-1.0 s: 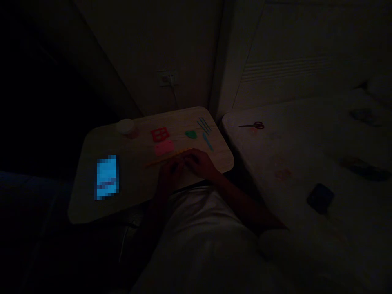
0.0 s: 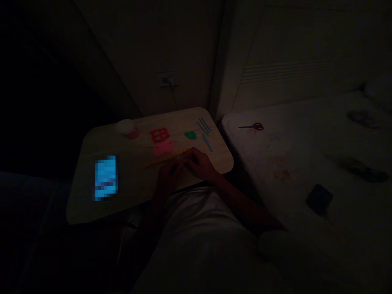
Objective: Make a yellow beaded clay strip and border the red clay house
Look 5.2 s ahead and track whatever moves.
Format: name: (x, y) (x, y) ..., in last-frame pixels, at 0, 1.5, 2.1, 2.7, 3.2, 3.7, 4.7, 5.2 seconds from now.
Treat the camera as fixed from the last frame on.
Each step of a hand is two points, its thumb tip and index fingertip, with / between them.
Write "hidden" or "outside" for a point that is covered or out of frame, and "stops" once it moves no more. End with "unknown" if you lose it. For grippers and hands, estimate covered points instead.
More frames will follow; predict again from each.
right hand: (184, 160)/(186, 158) (184, 161)/(183, 161) (183, 161)/(181, 159) (185, 159)/(188, 159) (190, 153)/(184, 156) (187, 157)/(184, 155) (189, 154)/(184, 153) (186, 157)/(189, 162)

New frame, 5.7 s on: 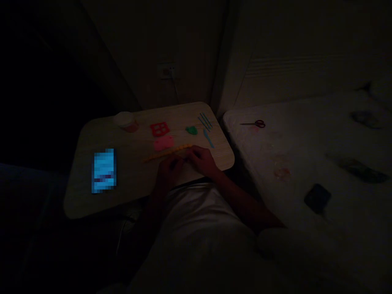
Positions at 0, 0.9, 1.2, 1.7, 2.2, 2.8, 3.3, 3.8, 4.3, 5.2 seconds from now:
right hand: (186, 152)/(188, 159) (184, 156)/(186, 155) (184, 157)/(187, 154) (184, 156)/(186, 154) (184, 157)/(186, 155) (184, 156)/(185, 155) (192, 150)/(184, 149) (186, 154)/(187, 157) (190, 149)/(187, 150) (187, 152)/(185, 152)

